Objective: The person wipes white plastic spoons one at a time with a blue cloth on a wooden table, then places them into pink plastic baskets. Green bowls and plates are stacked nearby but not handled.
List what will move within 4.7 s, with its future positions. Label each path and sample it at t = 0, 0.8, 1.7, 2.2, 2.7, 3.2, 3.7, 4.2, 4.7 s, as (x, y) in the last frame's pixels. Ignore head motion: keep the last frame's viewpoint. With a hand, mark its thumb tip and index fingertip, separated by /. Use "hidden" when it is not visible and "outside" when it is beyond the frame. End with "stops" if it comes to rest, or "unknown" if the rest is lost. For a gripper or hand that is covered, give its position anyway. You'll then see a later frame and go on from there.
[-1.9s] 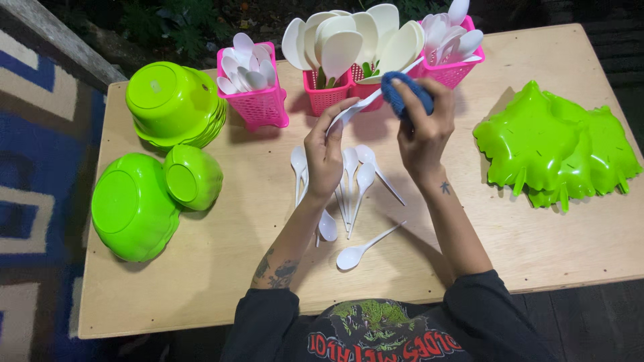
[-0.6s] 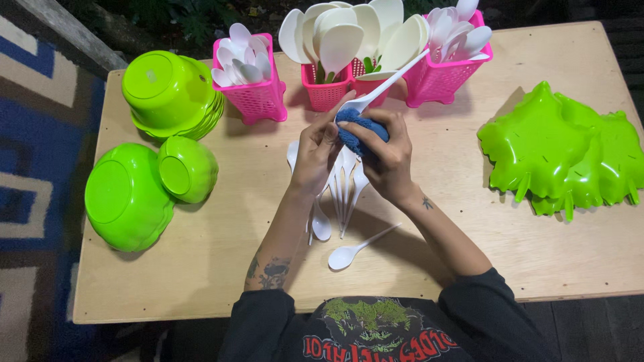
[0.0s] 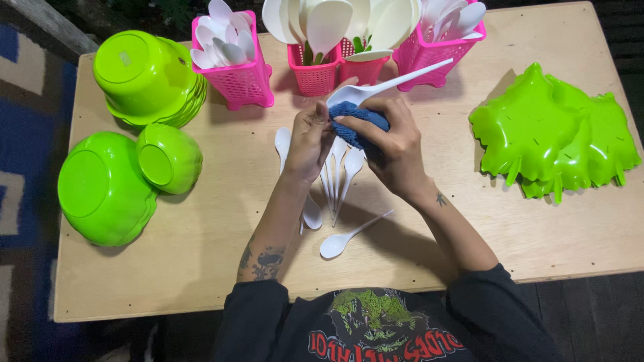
blue cloth: (359, 127) (384, 144) (400, 127) (400, 127) (400, 127) (400, 127) (394, 126) (389, 128) (403, 104)
white plastic spoon: (385, 84) (316, 90) (483, 4) outside (465, 15) hidden hidden hidden hidden
white plastic spoon: hidden (311, 184) (311, 184) (311, 184) (311, 184) (311, 184) (311, 184) (309, 176) (311, 109)
left hand: (321, 104)/(353, 88) (277, 98)/(294, 83) (312, 122)/(320, 110) (320, 120)/(324, 106) (333, 123)/(336, 108) (342, 123)/(336, 114) (322, 154)/(318, 142) (311, 148)/(308, 141) (278, 101)/(281, 88)
right hand: (360, 138)/(345, 116) (382, 161)/(371, 130) (470, 18)/outside outside (444, 32)/(455, 12) (424, 95)/(430, 88) (391, 145)/(397, 110) (396, 134)/(397, 117) (407, 99)/(416, 85)

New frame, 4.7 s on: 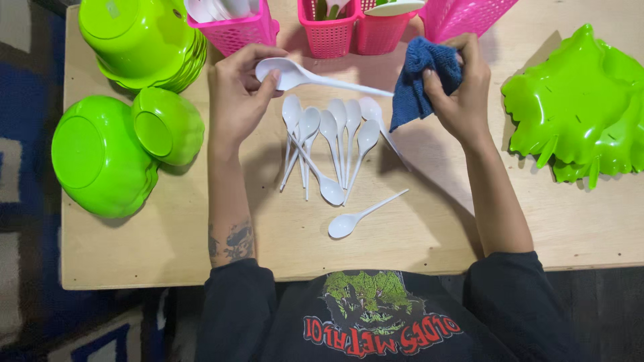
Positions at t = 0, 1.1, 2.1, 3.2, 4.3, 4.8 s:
blue cloth: (423, 78) (409, 66) (439, 74) (460, 51) (450, 56) (393, 62)
white plastic spoon: (317, 79) (416, 19) (429, 38) (386, 62) (343, 37) (370, 51)
left hand: (276, 72)/(280, 57) (366, 83)/(371, 40) (370, 96)/(383, 53) (339, 76)/(361, 53) (338, 65)/(339, 23) (361, 84)/(370, 41)
right hand: (428, 72)/(441, 55) (392, 85)/(396, 50) (422, 76)/(435, 54) (439, 45)/(459, 18) (444, 44)/outside (386, 74)/(387, 39)

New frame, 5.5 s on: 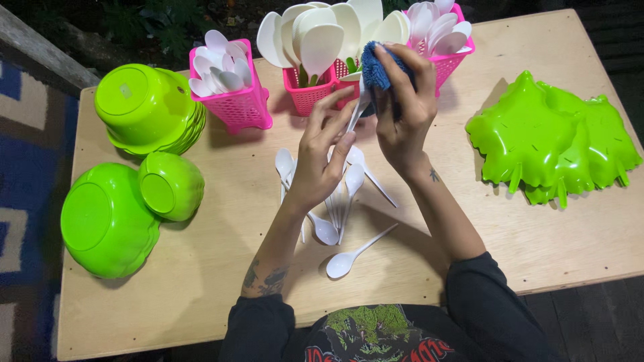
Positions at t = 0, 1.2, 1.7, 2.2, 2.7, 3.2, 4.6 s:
blue cloth: (380, 70) (316, 125) (310, 163) (345, 103) (321, 118) (311, 175) (337, 91)
white plastic spoon: (357, 111) (318, 103) (302, 105) (323, 104) (312, 108) (295, 110) (333, 130)
left hand: (348, 133)/(354, 98) (248, 113)/(317, 86) (267, 112)/(303, 81) (325, 126)/(320, 90) (281, 118)/(310, 86) (273, 110)/(293, 76) (339, 125)/(334, 102)
right hand: (375, 88)/(376, 53) (324, 139)/(313, 125) (309, 173)/(304, 155) (341, 111)/(340, 89) (322, 135)/(321, 121) (314, 190)/(310, 178) (343, 104)/(335, 77)

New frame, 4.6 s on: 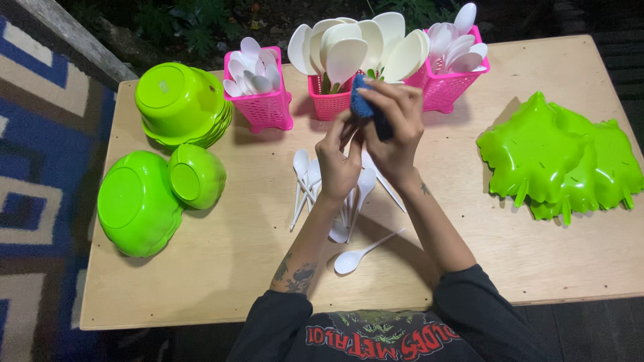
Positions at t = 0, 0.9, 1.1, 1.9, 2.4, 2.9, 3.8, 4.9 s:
blue cloth: (364, 101) (361, 108) (352, 111) (355, 90) (361, 95) (364, 94) (348, 104) (385, 134)
white plastic spoon: (354, 136) (357, 138) (350, 138) (346, 137) (349, 133) (352, 133) (340, 141) (344, 118)
left hand: (360, 131)/(358, 110) (340, 103)/(348, 76) (330, 101)/(345, 74) (324, 92)/(354, 74) (325, 94)/(362, 69) (334, 98)/(364, 74) (317, 98)/(352, 79) (338, 88)/(359, 71)
right hand: (368, 113)/(365, 88) (357, 114)/(362, 95) (353, 122)/(349, 97) (350, 106)/(350, 81) (349, 106)/(353, 85) (355, 111)/(355, 91) (343, 120)/(341, 105) (383, 141)/(376, 119)

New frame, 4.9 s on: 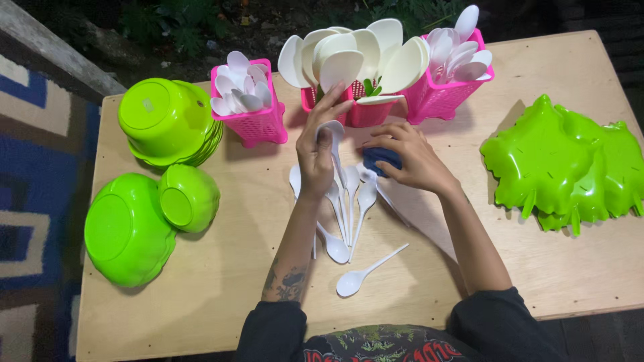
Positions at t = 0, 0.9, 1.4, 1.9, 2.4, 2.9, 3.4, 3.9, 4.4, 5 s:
blue cloth: (380, 160) (377, 144) (377, 144) (368, 145) (372, 139) (359, 146) (344, 167) (369, 148) (374, 120) (373, 137)
white plastic spoon: (335, 156) (441, 64) hidden hidden hidden hidden hidden hidden hidden hidden
white plastic spoon: (326, 235) (326, 235) (326, 235) (315, 225) (308, 201) (316, 178) (310, 187) (324, 177) (338, 151) (339, 161)
left hand: (327, 127)/(348, 104) (319, 140)/(320, 115) (313, 176)/(305, 176) (309, 222)/(312, 215) (300, 202)/(301, 195) (320, 180)/(317, 173) (323, 175)/(320, 172) (330, 170)/(324, 165) (341, 164)/(344, 137) (351, 163)/(355, 143)
right hand: (379, 167)/(370, 145) (446, 58)/(453, 43) (374, 133)/(379, 120) (368, 159)/(365, 124) (381, 142)/(380, 126) (370, 162)/(354, 136) (359, 169)/(345, 157) (382, 154)/(371, 135) (372, 137)/(374, 112) (373, 143)/(374, 127)

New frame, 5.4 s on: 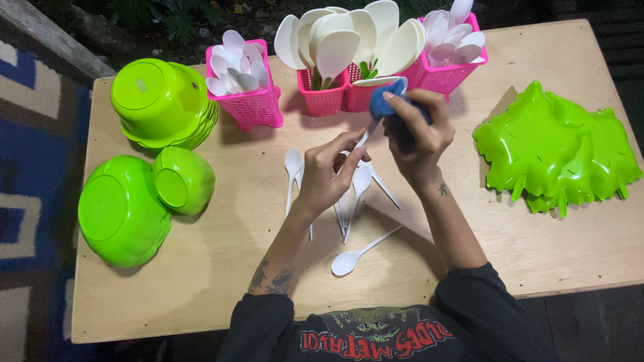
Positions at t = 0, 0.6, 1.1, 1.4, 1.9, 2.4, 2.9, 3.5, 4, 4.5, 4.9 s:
blue cloth: (390, 108) (365, 130) (361, 128) (396, 95) (360, 132) (358, 138) (366, 122) (361, 116) (347, 127) (342, 121) (335, 148)
white plastic spoon: (370, 127) (349, 113) (357, 110) (366, 119) (357, 105) (339, 97) (350, 97) (345, 95) (331, 94) (327, 92) (322, 91)
left hand: (362, 149)/(364, 134) (342, 134)/(345, 115) (345, 141)/(351, 117) (356, 148)/(359, 123) (337, 163)/(352, 103) (340, 135)/(336, 85) (349, 130)/(346, 94) (343, 124)/(343, 87) (312, 128)/(325, 87) (287, 131)/(322, 86) (284, 129)/(318, 84)
right hand: (390, 114)/(389, 97) (365, 143)/(363, 123) (363, 137)/(366, 118) (391, 100)/(402, 84) (355, 142)/(361, 123) (346, 143)/(358, 124) (360, 116)/(365, 100) (356, 123)/(358, 102) (342, 134)/(343, 114) (339, 128)/(338, 107) (337, 153)/(331, 138)

